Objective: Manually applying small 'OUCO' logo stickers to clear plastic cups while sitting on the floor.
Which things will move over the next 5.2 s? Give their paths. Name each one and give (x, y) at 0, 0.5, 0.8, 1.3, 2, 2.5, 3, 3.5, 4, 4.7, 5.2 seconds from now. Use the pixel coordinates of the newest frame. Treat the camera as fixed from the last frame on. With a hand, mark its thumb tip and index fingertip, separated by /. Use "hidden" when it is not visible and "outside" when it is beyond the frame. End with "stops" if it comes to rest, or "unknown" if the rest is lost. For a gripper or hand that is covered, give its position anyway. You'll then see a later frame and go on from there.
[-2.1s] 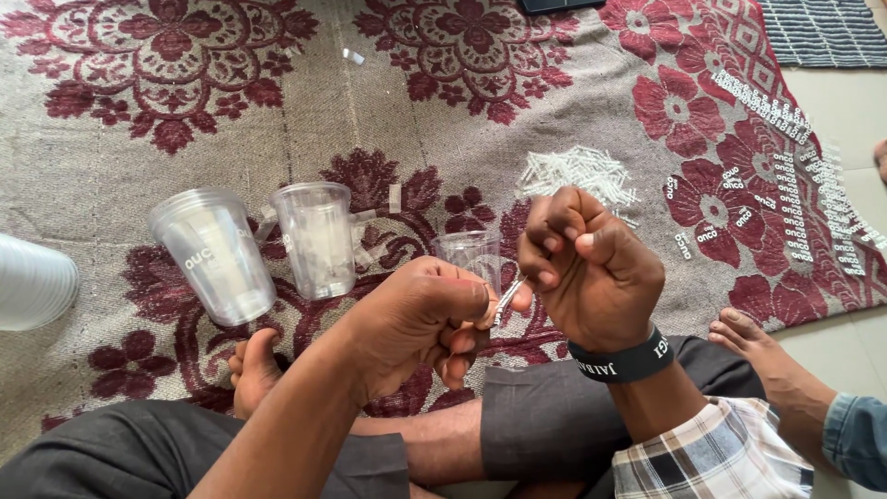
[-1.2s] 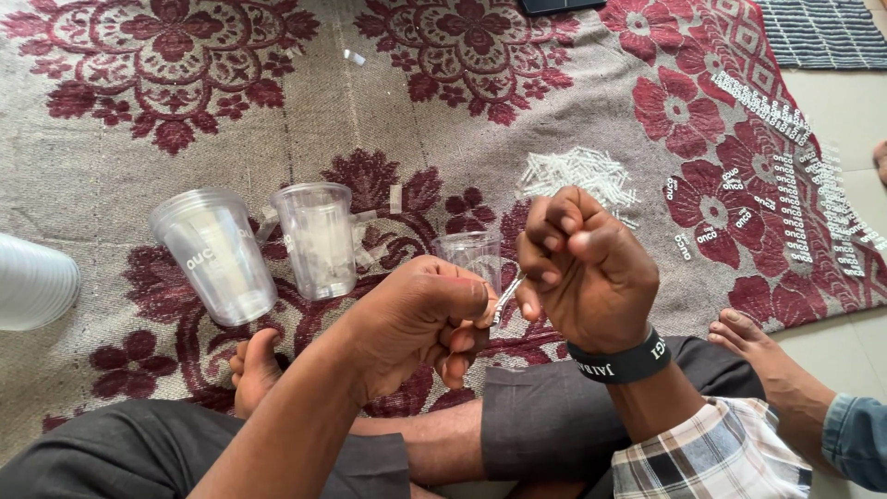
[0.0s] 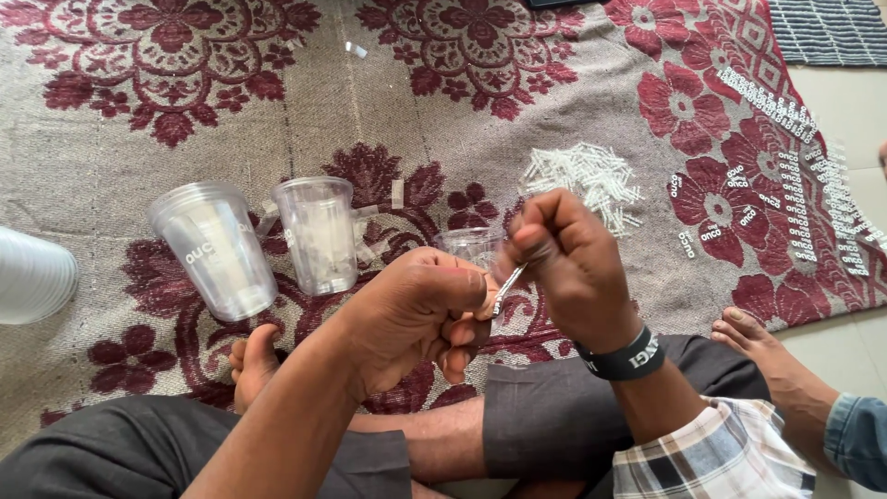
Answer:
small white-text sticker strip: (509, 287) (507, 286) (506, 291) (507, 294) (501, 242) (496, 263) (488, 270) (481, 276) (481, 277) (480, 274) (484, 269)
left hand: (488, 293)/(478, 317) (484, 284)/(476, 310) (489, 289)/(477, 315) (490, 288)/(482, 314) (442, 244)/(451, 269) (468, 265)/(469, 284) (474, 275)/(472, 292) (462, 281)/(461, 292) (460, 283)/(461, 294) (456, 280)/(457, 292) (467, 276)/(427, 266)
right hand: (532, 220)/(527, 233) (538, 270)/(532, 250) (530, 274)/(525, 260) (538, 277)/(534, 265) (543, 222)/(541, 232) (525, 253)/(519, 258) (510, 258)/(510, 267) (499, 269)/(503, 280) (500, 270)/(503, 281) (493, 264)/(500, 285) (497, 257)/(503, 274)

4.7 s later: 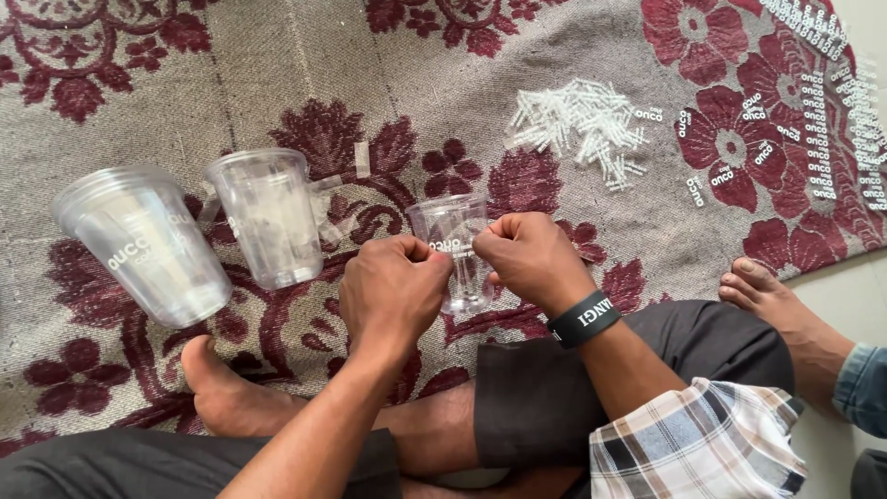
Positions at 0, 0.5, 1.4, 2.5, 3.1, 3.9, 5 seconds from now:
clear plastic cup with logo: (457, 254) (455, 248) (449, 195) (458, 193) (465, 193) (450, 185) (447, 195)
small white-text sticker strip: (463, 251) (468, 244) (469, 205) (488, 198) (485, 214) (493, 185) (492, 205)
left hand: (436, 260)/(437, 272) (448, 254)/(405, 242) (455, 215)/(405, 181) (450, 213)/(416, 173) (474, 232)/(408, 175) (462, 229)/(417, 148) (478, 236)/(443, 158)
right hand: (477, 239)/(485, 261) (481, 231)/(488, 249) (485, 194)/(497, 178) (519, 191)/(520, 179) (506, 202)/(507, 188) (524, 183)/(522, 164) (520, 193)/(517, 185)

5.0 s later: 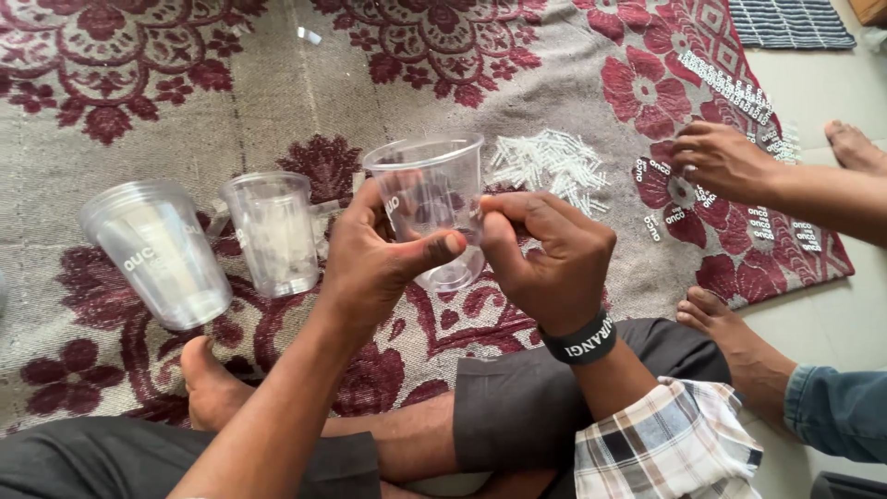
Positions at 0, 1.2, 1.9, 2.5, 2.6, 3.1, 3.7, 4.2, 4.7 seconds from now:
clear plastic cup with logo: (434, 208) (437, 205) (422, 200) (411, 204) (409, 206) (387, 204) outside outside outside
small white-text sticker strip: (471, 216) (476, 236) (465, 232) (452, 227) (445, 230) (411, 217) hidden hidden hidden
left hand: (460, 238)/(430, 180) (458, 230)/(421, 169) (453, 237)/(429, 183) (417, 237)/(432, 175) (407, 239)/(435, 175) (349, 231)/(434, 165) unknown
right hand: (494, 206)/(492, 199) (496, 225)/(497, 234) (469, 226)/(482, 226) (494, 224)/(497, 222) (509, 216)/(507, 215) (595, 150)/(582, 167) (566, 189)/(560, 191) (494, 217)/(484, 215) (432, 229)/(426, 225)

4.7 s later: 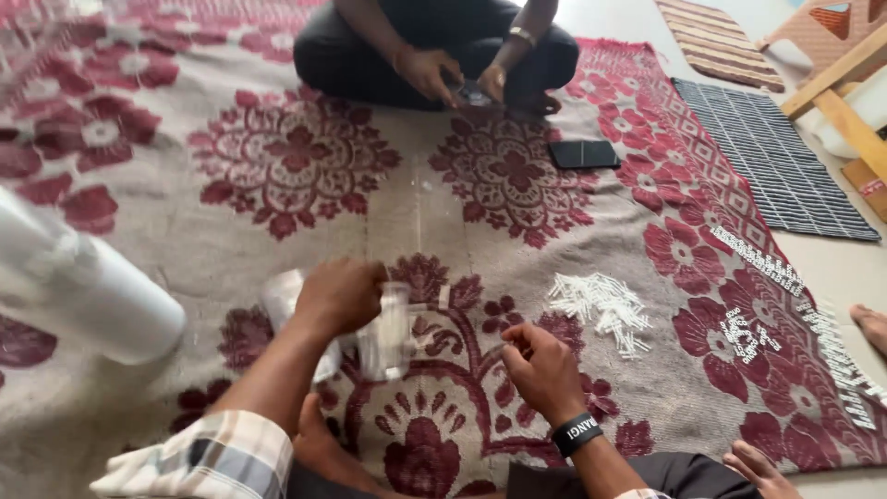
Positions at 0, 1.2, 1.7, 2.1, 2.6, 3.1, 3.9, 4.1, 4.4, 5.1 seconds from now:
clear plastic cup with logo: (385, 337) (439, 341) (455, 331) (451, 324) (497, 332) (481, 352) (488, 351) (480, 350) (494, 338) (494, 338)
clear cup holding backing scraps: (387, 326) (435, 337) (450, 330) (444, 327) (420, 341) (411, 347) (410, 316) stops
left hand: (375, 283)/(383, 290) (440, 312)/(432, 317) (435, 298)/(430, 305) (417, 298)/(419, 302) (416, 295)/(418, 300) (392, 307)/(412, 308) (453, 299)/(464, 294) (449, 303)/(458, 302) (454, 315)/(458, 310) (487, 337)/(491, 314)
right hand: (515, 351)/(509, 348) (455, 375)/(482, 321) (465, 373)/(492, 317) (474, 372)/(497, 320) (493, 383)/(541, 341) (483, 392)/(521, 357) (475, 393)/(523, 362) (465, 399)/(515, 367) (497, 369)/(542, 359) (595, 334)/(595, 332)

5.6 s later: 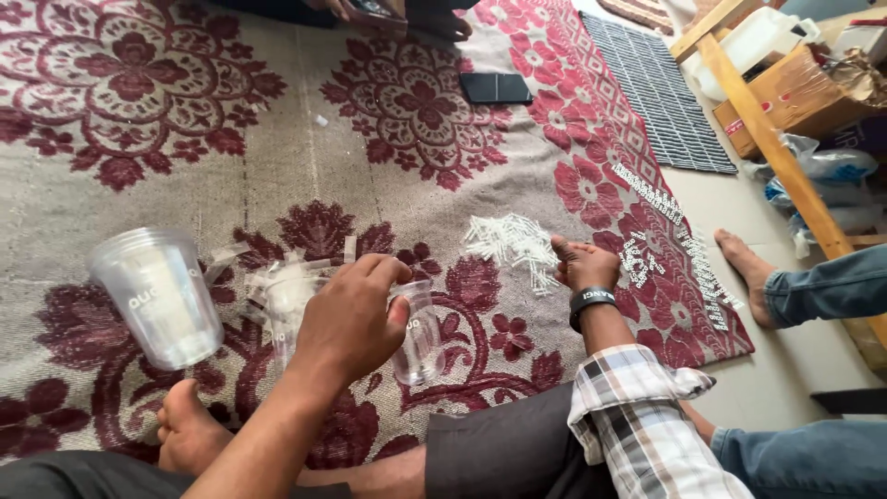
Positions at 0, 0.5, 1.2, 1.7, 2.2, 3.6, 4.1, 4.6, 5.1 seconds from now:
small white-text sticker strip: (557, 245) (465, 263) (430, 287) (428, 283) (429, 280) (437, 292) (428, 296) (427, 311) (428, 309)
left hand: (403, 300)/(400, 279) (427, 284)/(427, 268) (408, 279)/(416, 283) (402, 275)/(412, 283) (421, 279)/(426, 273) (435, 293)/(445, 309) (421, 296)/(424, 298) (424, 290)/(426, 302) (421, 301)/(423, 315)
right hand: (554, 238)/(565, 249) (485, 260)/(485, 251) (458, 283)/(439, 273) (460, 276)/(436, 269) (452, 275)/(437, 273) (456, 283)/(446, 273) (457, 289)/(444, 288) (447, 300)/(437, 296) (444, 307)/(435, 309)

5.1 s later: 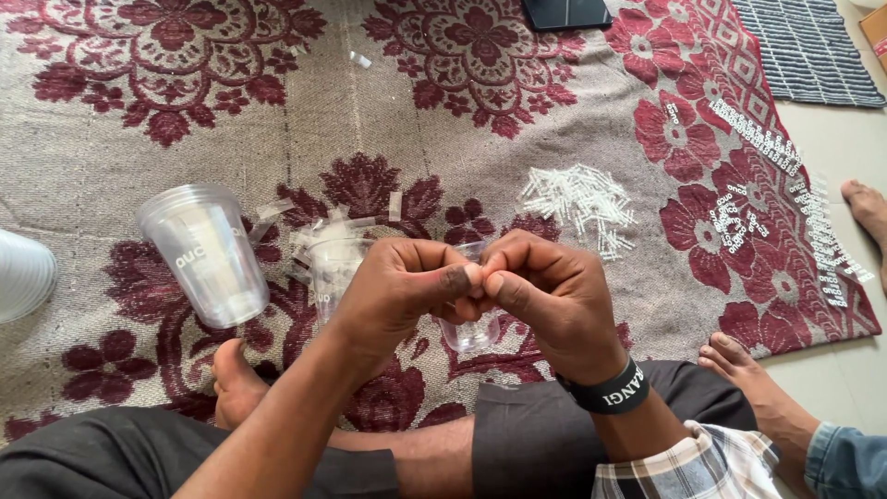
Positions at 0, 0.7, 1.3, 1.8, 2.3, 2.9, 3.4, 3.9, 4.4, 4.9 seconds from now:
small white-text sticker strip: (481, 281) (491, 277) (491, 282) (488, 282) (493, 287) (495, 277) (494, 259) (491, 245) (496, 243) (485, 249)
left hand: (474, 271)/(476, 287) (478, 273)/(484, 292) (477, 275)/(481, 297) (485, 284)/(483, 308) (485, 280)/(484, 302) (496, 275)/(490, 284) (488, 261)/(483, 251) (454, 241)/(459, 249) (465, 240)/(471, 242) (460, 242)/(469, 233)
right hand: (500, 281)/(489, 281) (509, 287)/(498, 268) (507, 292)/(493, 272) (503, 295)/(496, 283) (512, 304)/(497, 280) (503, 281)/(502, 283) (496, 252)/(509, 253) (520, 248)/(516, 247) (516, 248)/(496, 236) (503, 264)/(487, 242)

